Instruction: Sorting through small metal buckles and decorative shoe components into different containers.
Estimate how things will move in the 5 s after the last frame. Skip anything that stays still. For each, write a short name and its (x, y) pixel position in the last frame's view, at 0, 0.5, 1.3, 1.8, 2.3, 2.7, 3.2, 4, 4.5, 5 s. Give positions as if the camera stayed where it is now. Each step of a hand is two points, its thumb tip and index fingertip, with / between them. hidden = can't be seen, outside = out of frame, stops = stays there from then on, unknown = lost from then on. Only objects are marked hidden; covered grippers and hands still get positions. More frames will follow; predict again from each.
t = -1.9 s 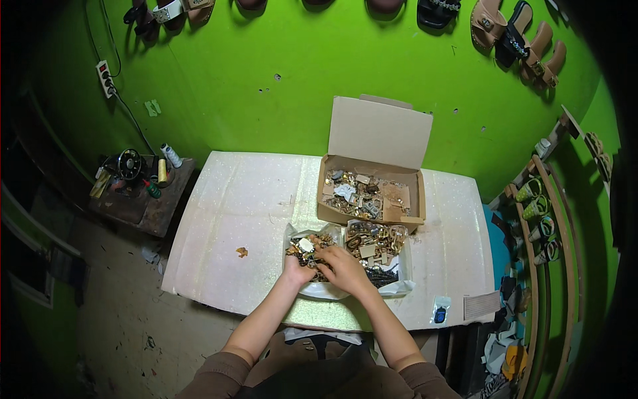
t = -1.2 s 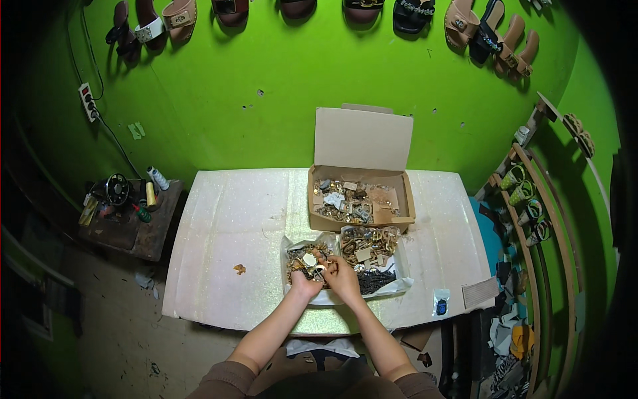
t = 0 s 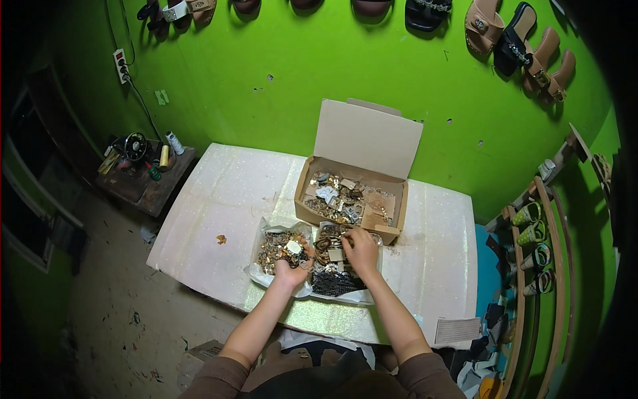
bunch of dark chains and metal trims: (293, 255) (288, 256) (278, 255) (279, 250) (288, 249) (293, 253) (291, 265) (294, 264) (283, 261) (272, 253)
shiny pale plate ornament: (293, 246) (287, 248) (299, 239) (307, 233) (361, 250) (363, 258) hidden hidden hidden hidden
curved white buckle: hidden hidden hidden (286, 245) (297, 245) (300, 247) (294, 259) (300, 255) (293, 253) (281, 238)
left hand: (290, 242)/(297, 238) (284, 243)/(291, 239) (277, 239)/(288, 239) (283, 239)/(290, 238) (292, 238)/(299, 237) (293, 239)/(300, 238) (285, 251)/(294, 249) (290, 248)/(300, 246) (281, 246)/(290, 246) (274, 239)/(285, 238)
right hand: (344, 239)/(349, 237) (339, 247)/(342, 242) (285, 252)/(287, 243) (310, 238)/(314, 231) (358, 254)/(367, 241) (359, 257)/(362, 255) (357, 252)/(357, 248) (342, 253)/(345, 248) (296, 255)/(296, 246) (284, 244)/(285, 241)

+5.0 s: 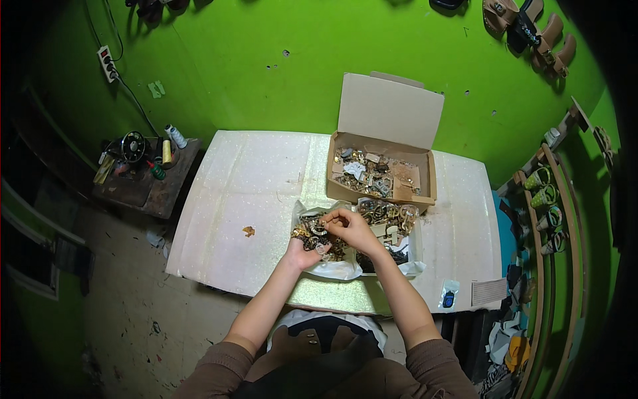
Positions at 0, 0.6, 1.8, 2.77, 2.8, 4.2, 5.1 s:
bunch of dark chains and metal trims: (311, 237) (310, 234) (343, 245) (316, 251) (315, 251) (299, 235) (319, 243)
small gold ornament: hidden hidden hidden hidden hidden (285, 234) (306, 240)
left hand: (311, 222)/(324, 220) (312, 220)/(323, 218) (339, 228)/(349, 222) (309, 241)/(315, 230) (308, 240)/(313, 229) (297, 224)/(302, 214) (317, 228)/(329, 219)
right hand: (327, 227)/(327, 222) (336, 217)/(334, 214) (408, 243)/(407, 241) (347, 260)/(350, 258) (345, 259)/(348, 257) (347, 237)/(344, 235) (355, 236)/(354, 236)

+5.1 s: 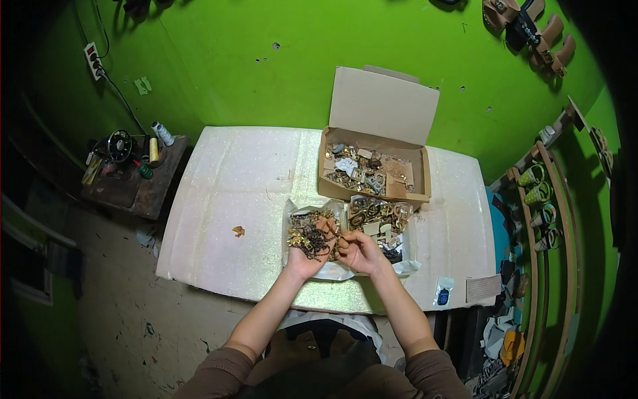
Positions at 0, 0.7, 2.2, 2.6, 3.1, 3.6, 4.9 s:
bunch of dark chains and metal trims: (310, 242) (326, 247) (335, 260) (319, 254) (308, 242) (313, 244) (314, 240)
small gold ornament: (297, 240) hidden hidden (304, 243) (322, 221) (322, 226) (385, 227)
left hand: (308, 227)/(321, 218) (319, 232)/(331, 219) (328, 236)/(341, 235) (313, 234)/(326, 234) (306, 225)/(318, 224) (310, 225)/(320, 224) (307, 229)/(316, 217)
right hand: (347, 235)/(346, 236) (386, 228)/(384, 229) (331, 246)/(316, 238) (311, 243)/(307, 238) (321, 219)/(321, 219) (319, 232)/(323, 221) (384, 229)/(384, 224)

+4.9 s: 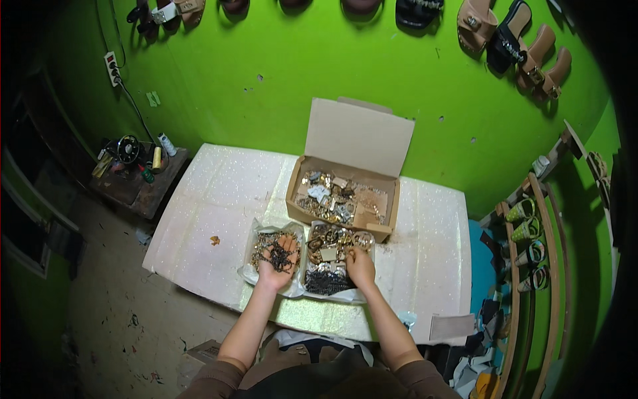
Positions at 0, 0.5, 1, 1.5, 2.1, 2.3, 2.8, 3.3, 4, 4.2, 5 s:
bunch of dark chains and metal trims: (278, 257) (280, 262) (282, 255) (276, 254) (278, 246) (283, 249) (351, 245) (362, 268) (321, 271) (319, 278) hidden
thin black chain strips: hidden hidden hidden hidden (265, 246) (270, 247) (283, 255) (290, 257) (280, 259) (281, 261) (299, 259)
left hand: (273, 246)/(283, 237) (273, 249)/(282, 240) (276, 242)/(287, 233) (274, 241)/(290, 236) (268, 240)/(277, 234) (276, 242)/(286, 236) (279, 246)/(290, 237) (286, 248)/(295, 239) (277, 251)/(287, 241) (277, 253)/(287, 243) (299, 252)/(313, 246)
right hand: (349, 256)/(350, 251) (349, 258)/(352, 254) (352, 259)/(354, 257) (282, 259)/(288, 253) (281, 240)/(277, 234) (285, 238)/(281, 233) (349, 236)/(343, 235) (359, 260)/(355, 260) (322, 259)/(318, 258) (335, 279)/(333, 276) (307, 268)/(312, 257)

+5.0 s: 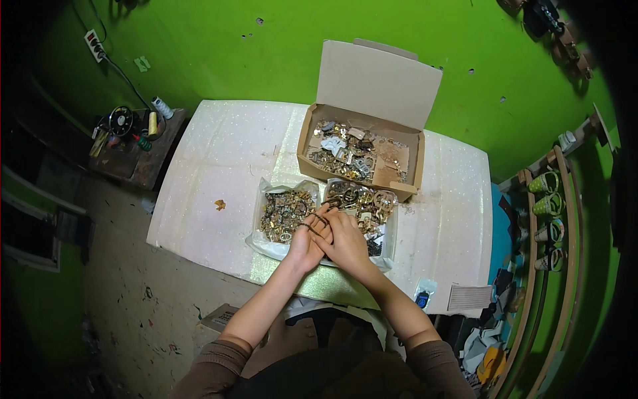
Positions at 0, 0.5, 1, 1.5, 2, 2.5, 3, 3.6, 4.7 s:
thin black chain strips: (313, 223) (349, 228) (346, 238) hidden hidden hidden hidden hidden hidden
left hand: (312, 214)/(328, 207) (315, 215)/(333, 213) (332, 233)/(337, 220) (348, 259)/(353, 243) (343, 258)/(346, 243) (345, 260)/(349, 240) (348, 255)/(352, 242) (348, 257)/(352, 249) (366, 225)/(374, 217)
right hand: (322, 233)/(327, 221) (362, 238)/(365, 234) (363, 246)/(362, 242) (358, 255)/(355, 240) (356, 263)/(354, 252) (356, 259)/(354, 248) (370, 241)/(367, 239) (378, 227)/(379, 225) (374, 229)/(374, 222)

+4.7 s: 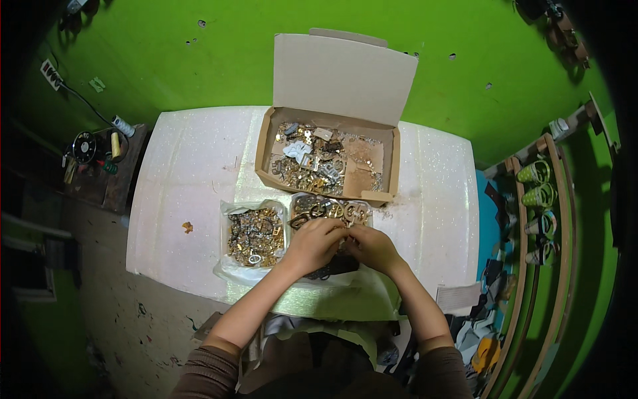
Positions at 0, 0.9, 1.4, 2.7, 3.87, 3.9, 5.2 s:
white paper-wrapped ornament: (297, 151) (297, 151) (303, 156) (323, 160) (334, 164) (335, 163) (335, 178)
handful of gold buckles: hidden hidden hidden (280, 160) (315, 167) (315, 168) (291, 207)
left hand: (338, 241)/(346, 231) (289, 166)/(297, 158) (288, 160)/(297, 153) (272, 147)/(284, 137) (310, 148)/(326, 140) (309, 149)/(324, 140) (283, 192)/(291, 183)
right hand: (349, 242)/(347, 234) (311, 184)/(304, 183) (331, 156)/(326, 145) (312, 186)/(308, 185) (330, 154)/(322, 146) (333, 151)/(326, 142) (348, 188)/(347, 180)

